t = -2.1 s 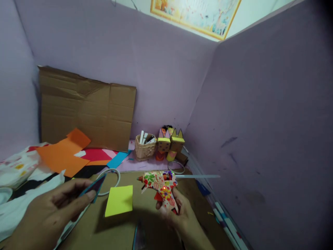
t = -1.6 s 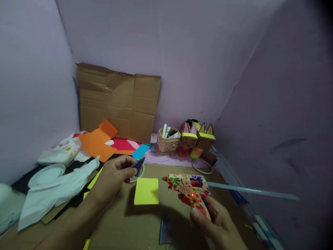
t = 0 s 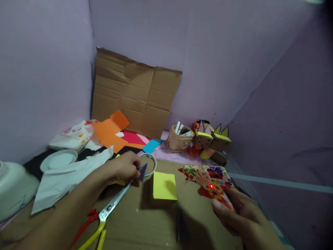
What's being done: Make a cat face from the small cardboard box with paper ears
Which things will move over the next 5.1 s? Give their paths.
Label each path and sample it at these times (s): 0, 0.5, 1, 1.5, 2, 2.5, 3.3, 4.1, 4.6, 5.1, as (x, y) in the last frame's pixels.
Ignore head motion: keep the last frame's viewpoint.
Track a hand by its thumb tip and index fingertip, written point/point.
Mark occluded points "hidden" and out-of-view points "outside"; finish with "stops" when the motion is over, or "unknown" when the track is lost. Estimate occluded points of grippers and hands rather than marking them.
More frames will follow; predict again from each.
floral hot glue gun: (209, 178) (210, 185) (211, 191) (209, 194) (207, 196) (207, 198) stops
small cardboard box with yellow top: (165, 188) (165, 188) (168, 186) (168, 188) (169, 189) stops
left hand: (138, 178)/(141, 177) (152, 210)/(165, 164) (159, 198)/(169, 180) (157, 199)/(171, 181) (156, 200)/(170, 180) (156, 203)/(172, 181) (155, 200)/(172, 179) (157, 202)/(173, 181) (162, 205)/(176, 186) (165, 203)/(174, 186)
right hand: (208, 195)/(207, 197) (212, 201)/(205, 191) (214, 213)/(201, 190) (211, 215)/(198, 190) (208, 217)/(198, 194) (206, 218)/(195, 197) (209, 217)/(196, 198) (208, 218)/(197, 203) (207, 220)/(197, 211) (209, 222)/(197, 209)

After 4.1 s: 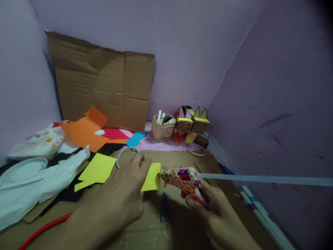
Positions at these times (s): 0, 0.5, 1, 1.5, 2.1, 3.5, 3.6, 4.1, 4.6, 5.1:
floral hot glue gun: (184, 180) (183, 180) (184, 180) (195, 170) (200, 167) (192, 173) (192, 173) (191, 168) (187, 171) (185, 171)
blue-edged triangular cat ear: hidden hidden hidden (126, 166) (124, 171) (128, 173) (130, 172) (132, 165) (143, 165) (157, 164)
left hand: (136, 192)/(153, 170) (142, 194)/(156, 174) (145, 192)/(155, 174) (140, 193)/(148, 169) (122, 174)/(117, 174) (126, 171)/(125, 169) (126, 170)/(127, 170) (131, 167)/(130, 169) unknown
right hand: (186, 197)/(177, 185) (183, 199)/(176, 193) (186, 199)/(177, 191) (191, 187)/(185, 175) (193, 179)/(203, 194) (189, 189)/(183, 181) (188, 189)/(183, 180) (187, 179)/(190, 182) (182, 180)/(182, 181) (181, 181)/(180, 181)

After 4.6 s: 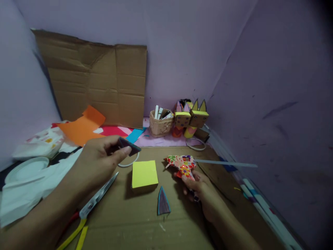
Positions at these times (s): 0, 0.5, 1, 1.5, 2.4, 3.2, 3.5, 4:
floral hot glue gun: (183, 166) (183, 166) (182, 165) (182, 166) (183, 166) (178, 167) (166, 167) (166, 167)
blue-edged triangular cat ear: (139, 161) (152, 160) (152, 163) (152, 164) (153, 164) (155, 166) (156, 167) (160, 166)
right hand: (178, 175)/(178, 176) (177, 176)/(177, 176) (178, 177)/(177, 175) (177, 177)/(177, 176) (178, 176)/(179, 178) (180, 173)/(182, 166) (158, 169)/(156, 156) (160, 168)/(155, 170)

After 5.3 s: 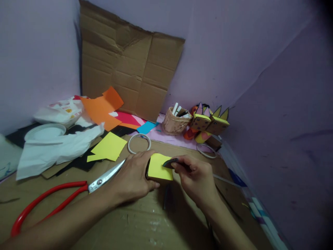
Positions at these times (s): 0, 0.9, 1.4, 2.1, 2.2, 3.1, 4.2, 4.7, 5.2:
floral hot glue gun: (191, 161) (191, 161) (191, 161) (191, 161) (191, 161) (191, 161) hidden hidden (194, 170)
left hand: (157, 184)/(159, 160) (156, 184)/(159, 160) (157, 182)/(161, 161) (157, 180)/(162, 150) (158, 181)/(163, 154) (158, 181)/(164, 156) (158, 182)/(164, 156) (159, 182)/(165, 157) (156, 181)/(156, 144)
right hand: (175, 163)/(168, 164) (173, 164)/(167, 160) (179, 166)/(176, 167) (176, 166)/(173, 170) (176, 166)/(173, 169) (176, 166)/(173, 170) (175, 164)/(170, 165) (174, 164)/(170, 165) (197, 167)/(204, 182)

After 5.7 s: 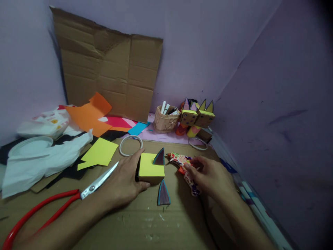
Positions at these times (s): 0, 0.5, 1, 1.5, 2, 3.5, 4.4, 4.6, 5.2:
floral hot glue gun: (183, 162) (183, 162) (186, 160) (182, 164) (194, 150) (187, 176) (189, 177) (190, 176) (194, 158)
blue-edged triangular cat ear: (159, 158) (159, 158) (155, 154) (152, 149) (152, 149) (157, 158) (158, 158) (158, 157) (156, 156)
left hand: (146, 181)/(145, 150) (148, 179)/(145, 143) unknown
right hand: (187, 165)/(190, 169) (182, 170)/(180, 167) (182, 171)/(183, 169) (184, 174)/(185, 176) (190, 168)/(191, 166) (186, 190)/(177, 178) (188, 190)/(180, 185) (188, 189)/(181, 184) (191, 168)/(190, 169)

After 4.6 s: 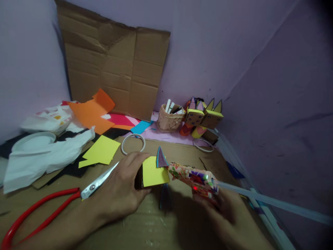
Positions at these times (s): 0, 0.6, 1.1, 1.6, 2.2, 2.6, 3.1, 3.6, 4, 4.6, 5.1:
floral hot glue gun: (196, 181) (200, 161) (187, 160) stops
blue-edged triangular cat ear: (161, 158) (159, 157) (161, 160) (161, 159) (161, 160) (163, 163) (163, 164) (164, 165) (164, 164) (164, 165) (162, 166)
left hand: (149, 183)/(156, 160) (146, 183)/(152, 156) (148, 185)/(155, 160) (147, 186)/(153, 159) (148, 187)/(153, 161) (149, 187)/(154, 162) (149, 188)/(154, 161) (149, 188)/(155, 163) (150, 187)/(155, 163) (149, 188)/(156, 163) (146, 189)/(152, 156)
right hand: (192, 194)/(185, 188) (196, 171)/(195, 172) (190, 161)/(192, 165) (160, 151)/(160, 158) (161, 165)/(163, 158) (163, 165)/(165, 162) (166, 166)/(165, 165) (168, 165)/(166, 166) (166, 166)/(166, 167) (165, 165)/(165, 152) (154, 195)/(159, 156)

